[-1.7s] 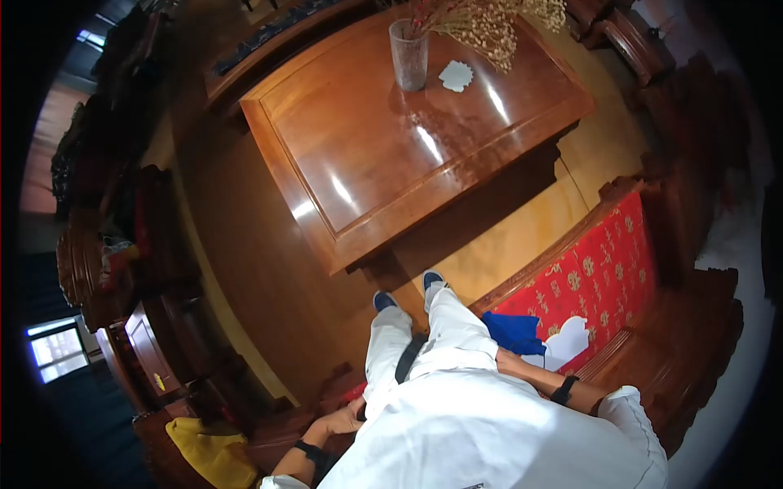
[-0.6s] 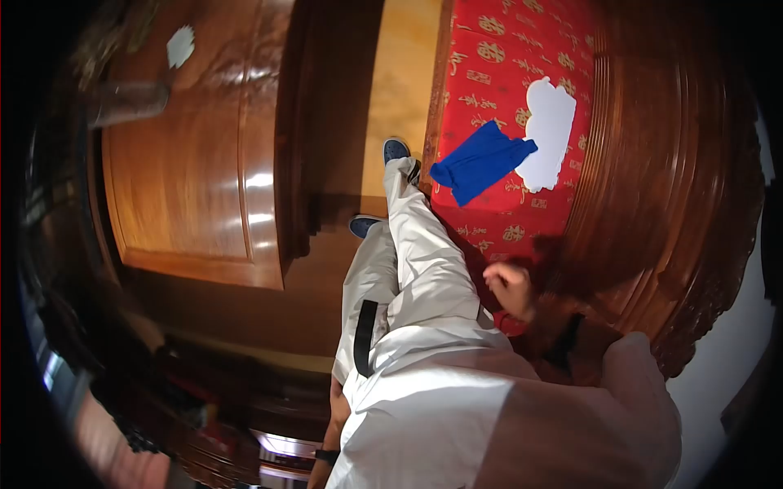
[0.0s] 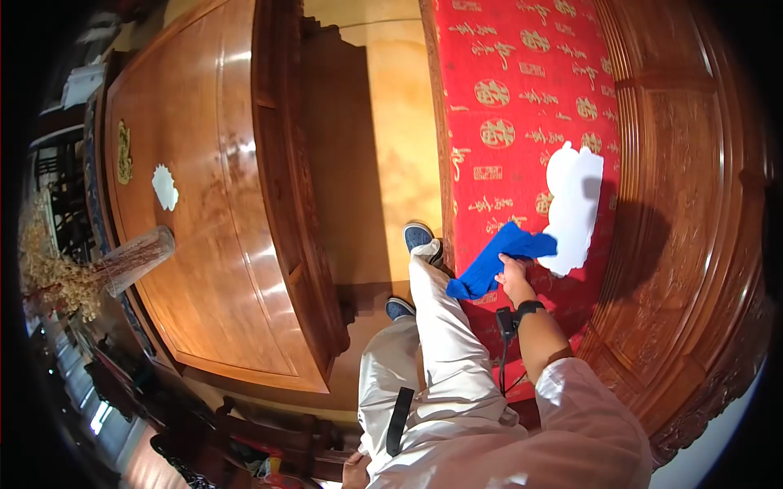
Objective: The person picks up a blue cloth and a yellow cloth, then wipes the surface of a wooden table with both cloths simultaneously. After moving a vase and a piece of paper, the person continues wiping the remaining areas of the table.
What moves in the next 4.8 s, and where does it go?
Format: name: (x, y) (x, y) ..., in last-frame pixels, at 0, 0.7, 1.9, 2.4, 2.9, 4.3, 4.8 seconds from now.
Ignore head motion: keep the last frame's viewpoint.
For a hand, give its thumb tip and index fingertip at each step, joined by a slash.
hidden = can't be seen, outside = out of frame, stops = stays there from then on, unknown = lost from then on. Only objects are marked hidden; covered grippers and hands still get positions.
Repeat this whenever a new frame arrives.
blue cloth: (498, 259) (489, 99) outside outside (130, 10) (176, 61) (176, 61)
left hand: (363, 456)/(369, 453) (263, 352)/(269, 349) outside outside unknown
right hand: (499, 252)/(504, 257) (495, 73)/(492, 75) unknown

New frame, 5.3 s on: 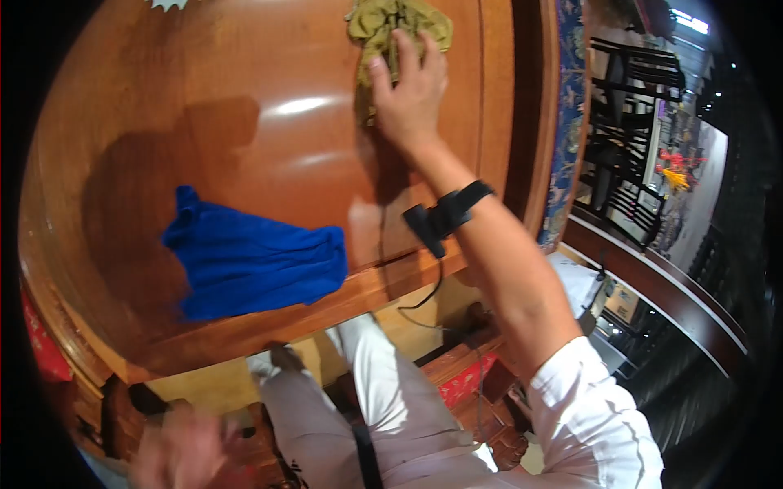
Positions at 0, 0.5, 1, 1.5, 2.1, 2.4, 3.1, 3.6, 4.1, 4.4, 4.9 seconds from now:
yellow cloth: (396, 44) (384, 91) (393, 120) stops
left hand: (215, 428)/(178, 347) (282, 305)/(262, 267) (159, 383)/(154, 369) unknown
right hand: (372, 60)/(398, 29) (366, 128)/(379, 88) (471, 273)/(472, 251) (480, 319)/(478, 313) (467, 320)/(464, 316) (464, 325)/(460, 321) (452, 335)/(448, 333) (455, 315)/(450, 310) (480, 348)/(475, 342) (478, 337)/(473, 332) (466, 334)/(461, 328)

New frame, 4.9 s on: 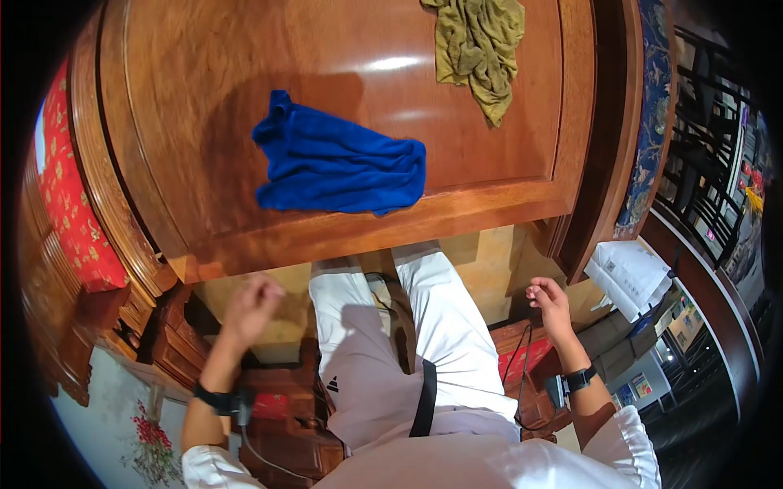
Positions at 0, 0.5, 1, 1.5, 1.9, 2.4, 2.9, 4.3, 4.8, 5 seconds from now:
blue cloth: (333, 161) (334, 160) (330, 167) (252, 191) (248, 181) (208, 115) (204, 95) (207, 96) (162, 193) (172, 215)
yellow cloth: (477, 49) (477, 49) (477, 49) (479, 32) (483, 81) (486, 100) (500, 81) (309, 27) (214, 93) (194, 143)
left hand: (269, 285)/(269, 280) (374, 224)/(372, 192) (365, 234)/(360, 218) (280, 219)/(257, 201) (275, 204)/(255, 179) (232, 100)/(206, 88) (215, 58)/(191, 44) (205, 78)/(184, 59) (152, 190)/(132, 183) (158, 214)/(140, 210)
right hand: (534, 286)/(530, 281) (499, 266)/(495, 260) (506, 248)/(505, 239) (484, 143)/(491, 103) (480, 207)/(480, 186) (465, 99)/(483, 68) (482, 53)/(512, 38) (269, 28)/outside (177, 123)/(174, 85) (187, 192)/(169, 163)

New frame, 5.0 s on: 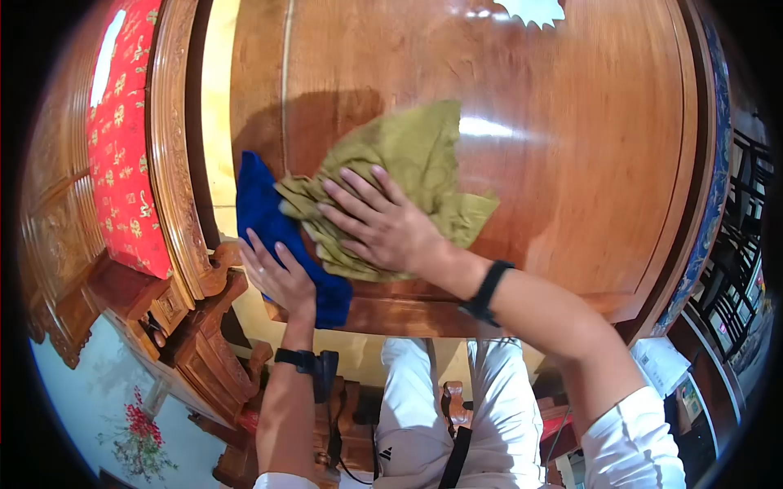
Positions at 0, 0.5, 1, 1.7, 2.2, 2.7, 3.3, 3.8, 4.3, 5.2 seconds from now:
blue cloth: (281, 242) (278, 242) (276, 239) (272, 241) (274, 239) (276, 239) (276, 240) (275, 239) (279, 250) (288, 275)
yellow cloth: (391, 191) (386, 94) (350, 184) (350, 191) (354, 119) (380, 27) (340, 125) (354, 44) (344, 175) (401, 304)
left hand: (276, 240)/(248, 225) (281, 249)/(251, 236) (282, 250)/(251, 236) (281, 250)/(252, 236) (278, 252)/(252, 237) (279, 253)/(251, 237) (279, 252)/(252, 237) (280, 252)/(251, 237) (270, 261)/(253, 242) (290, 279)/(270, 258)
right hand: (347, 238)/(331, 193) (314, 86)/(323, 38) (314, 228)/(295, 197) (316, 239)/(301, 207) (310, 110)/(288, 90) outside (304, 111)/(284, 72) (288, 30)/outside (303, 219)/(290, 181) (400, 336)/(379, 309)

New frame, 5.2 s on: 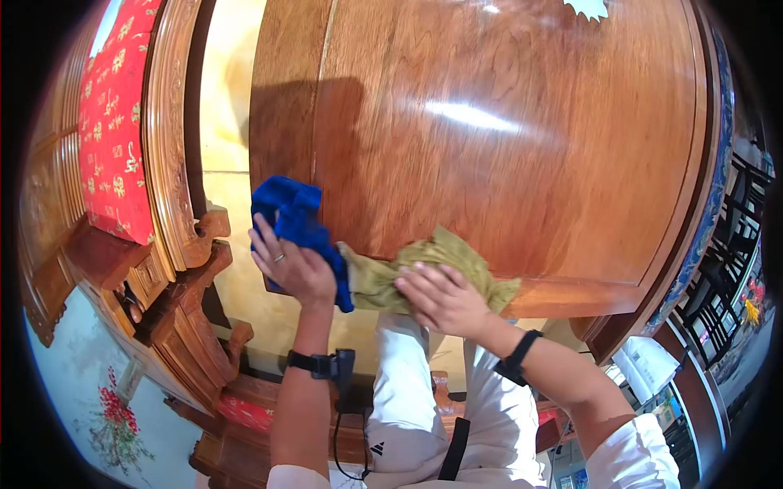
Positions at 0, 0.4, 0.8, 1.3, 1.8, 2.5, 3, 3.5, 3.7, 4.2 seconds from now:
blue cloth: (297, 236) (442, 228) (346, 196) (313, 223) (321, 231) (534, 263) (516, 269) (292, 225) (286, 224) (482, 229)
yellow cloth: (428, 275) (549, 257) (523, 140) (561, 218) (514, 230) (635, 276) (611, 285) (457, 281) (511, 291) (628, 280)
left hand: (299, 242)/(278, 215) (485, 235)/(491, 204) (352, 210)/(337, 172) (306, 219)/(281, 191) (310, 214)/(284, 191) (541, 262)/(538, 240) (503, 292)/(521, 265) (283, 228)/(255, 209) (285, 233)/(257, 216) (494, 212)/(483, 184)
right hand: (419, 313)/(402, 280) (542, 250)/(571, 220) (490, 107)/(535, 87) (563, 215)/(588, 182) (479, 247)/(512, 214) (644, 275)/(656, 277) (606, 279)/(627, 276) (431, 301)/(440, 278) (515, 294)/(528, 278) (638, 282)/(654, 281)

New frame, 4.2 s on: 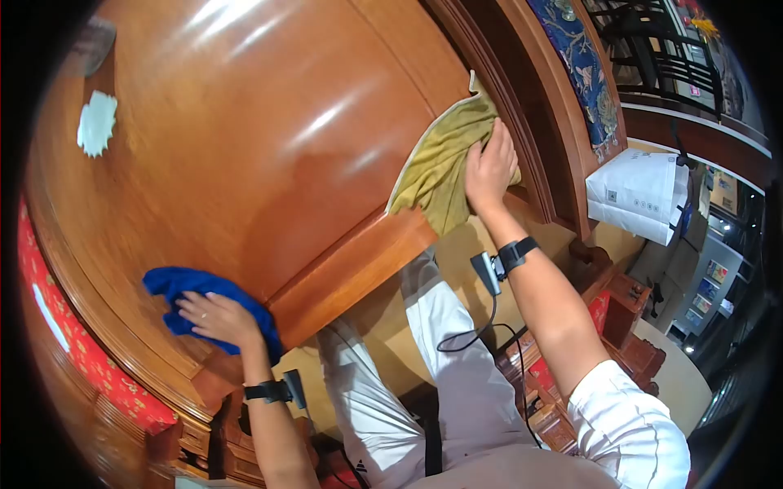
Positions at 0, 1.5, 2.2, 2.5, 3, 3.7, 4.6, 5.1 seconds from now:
blue cloth: (214, 308) (258, 96) (292, 190) (288, 193) (281, 193) (325, 192) (317, 203) (326, 206)
yellow cloth: (453, 159) (374, 13) outside (298, 13) outside (192, 37) (189, 45) (264, 114)
left hand: (208, 292)/(184, 290) (273, 100)/(236, 82) (300, 186)/(271, 214) (300, 182)/(270, 211) (299, 186)/(268, 212) (316, 193)/(303, 230) stops
right hand: (473, 145)/(498, 119) (347, 9)/outside outside (280, 46)/(262, 16) outside (181, 34)/(157, 41) (197, 32)/(165, 38) (305, 149)/(263, 159)

